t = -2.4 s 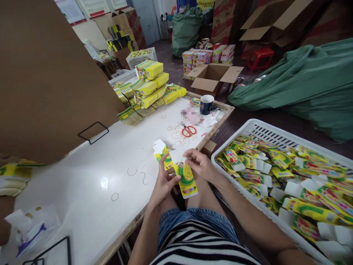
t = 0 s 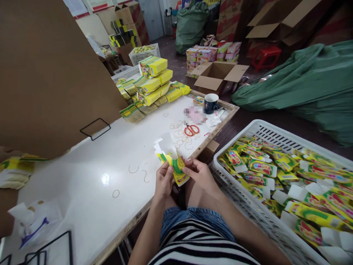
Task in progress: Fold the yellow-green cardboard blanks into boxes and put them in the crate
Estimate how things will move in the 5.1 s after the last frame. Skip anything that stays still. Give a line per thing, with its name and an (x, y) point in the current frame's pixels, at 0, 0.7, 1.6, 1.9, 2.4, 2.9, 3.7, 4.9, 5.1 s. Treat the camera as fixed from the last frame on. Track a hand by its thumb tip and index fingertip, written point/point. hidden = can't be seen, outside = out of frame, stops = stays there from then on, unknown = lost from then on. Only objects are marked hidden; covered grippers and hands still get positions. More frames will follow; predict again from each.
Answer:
yellow-green cardboard box: (176, 166) (188, 177) (188, 173) (189, 172) (197, 176) (244, 161) stops
yellow-green cardboard box: hidden (167, 154) (167, 154) (167, 154) (167, 154) (168, 157) (170, 166) (183, 177) (189, 185)
left hand: (174, 167)/(177, 161) (184, 176)/(178, 162) (186, 173)/(181, 159) (187, 173)/(181, 159) (194, 174)/(189, 159) (174, 173)/(175, 162) (161, 165)/(166, 159) (179, 176)/(173, 160) (183, 180)/(179, 166)
right hand: (181, 168)/(182, 168) (189, 165)/(185, 159) (190, 165)/(187, 157) (189, 166)/(186, 158) (199, 162)/(195, 160) (180, 157)/(180, 155) unknown

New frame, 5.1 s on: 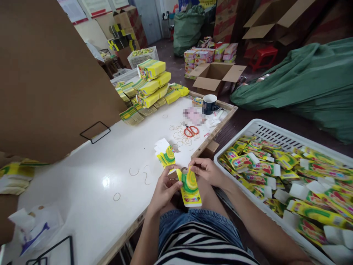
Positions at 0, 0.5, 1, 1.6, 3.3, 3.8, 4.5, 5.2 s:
yellow-green cardboard box: (189, 186) (188, 175) (187, 173) (189, 178) (249, 156) stops
yellow-green cardboard box: (166, 155) (166, 155) (166, 155) (166, 155) (173, 166) (177, 169) (188, 184) (187, 175)
left hand: (184, 182)/(179, 168) (185, 174)/(181, 162) (185, 173)/(180, 161) (184, 177)/(181, 163) (172, 167)/(172, 162) (177, 170)/(165, 159) (184, 181)/(175, 161) (186, 176)/(180, 161)
right hand: (188, 168)/(188, 171) (191, 166)/(187, 162) (191, 169)/(186, 158) (192, 164)/(189, 163) (179, 167)/(180, 169) (182, 171)/(184, 165) (188, 163)/(182, 157) (188, 169)/(185, 160)

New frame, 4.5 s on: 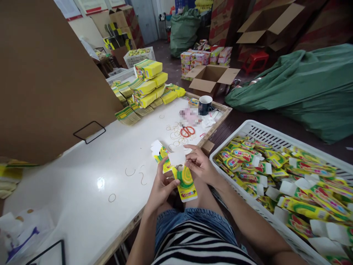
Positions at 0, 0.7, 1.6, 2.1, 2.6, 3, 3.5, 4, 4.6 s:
yellow-green cardboard box: (185, 182) (183, 174) hidden hidden hidden hidden hidden hidden hidden
yellow-green cardboard box: (162, 156) (162, 156) (165, 157) (164, 163) (169, 168) (172, 169) (181, 181) (181, 176) (185, 178)
left hand: (180, 180)/(171, 160) (183, 174)/(177, 160) (170, 170)/(168, 161) (157, 167)/(155, 159) (165, 167)/(167, 162) (172, 170)/(159, 158) (178, 178)/(170, 160) (180, 176)/(176, 162) (183, 174)/(178, 162)
right hand: (184, 162)/(179, 156) (185, 168)/(182, 159) (192, 154)/(191, 150) (173, 162)/(174, 161) unknown

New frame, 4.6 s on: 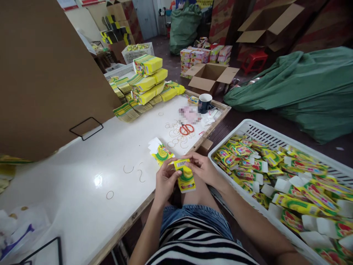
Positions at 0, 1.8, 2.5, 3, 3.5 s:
yellow-green cardboard box: (185, 175) (250, 180) stops
yellow-green cardboard box: (161, 154) (167, 167) (174, 173) (176, 173) (178, 170)
left hand: (183, 171)/(178, 160) (164, 168)/(166, 163) (173, 174)/(165, 159) (174, 171)/(171, 161) (177, 169)/(173, 158)
right hand: (187, 163)/(182, 160) (173, 166)/(172, 165) (178, 164)/(174, 157) (181, 159)/(177, 161) (178, 168)/(175, 157)

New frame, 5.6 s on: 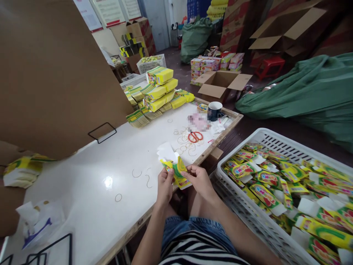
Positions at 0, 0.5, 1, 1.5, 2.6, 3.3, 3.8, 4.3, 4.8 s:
yellow-green cardboard box: (178, 170) (185, 180) (189, 186) (187, 179) (227, 173) (290, 189) stops
yellow-green cardboard box: hidden (167, 157) (167, 157) (167, 157) (170, 159) (172, 162) (180, 171) (180, 171) (185, 181)
left hand: (174, 168)/(175, 166) (182, 181)/(173, 164) (185, 185)/(176, 167) (186, 179)/(180, 165) (184, 174)/(183, 163) (165, 171)/(163, 165) (175, 172)/(180, 163) (178, 171)/(168, 159) (184, 180)/(176, 162)
right hand: (181, 171)/(183, 173) (185, 172)/(183, 162) (188, 166)/(184, 160) (188, 173)/(184, 163) (221, 164)/(219, 165) (180, 162)/(181, 162) (185, 174)/(184, 172) (184, 173)/(185, 170) (187, 171)/(184, 161)

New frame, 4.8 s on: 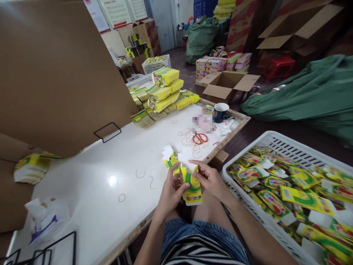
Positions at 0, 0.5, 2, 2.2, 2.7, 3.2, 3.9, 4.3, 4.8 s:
yellow-green cardboard box: (191, 184) (195, 197) (202, 182) (223, 181) (309, 178) stops
yellow-green cardboard box: (170, 158) (170, 158) (170, 158) (176, 162) (175, 162) (178, 172) (184, 174) (192, 189) (189, 177)
left hand: (189, 183)/(181, 164) (194, 194)/(188, 178) (197, 178)/(192, 165) (186, 174)/(182, 163) (179, 181)/(181, 171) (169, 170)/(171, 163) (183, 175)/(170, 161) (187, 187)/(179, 172) (188, 179)/(182, 167)
right hand: (192, 173)/(189, 163) (198, 178)/(196, 182) (208, 168)/(203, 167) (240, 160)/(241, 155) (183, 170)/(184, 168) (185, 172)/(185, 170) (188, 176)/(188, 165) (189, 172)/(188, 174) (190, 172)/(186, 165)

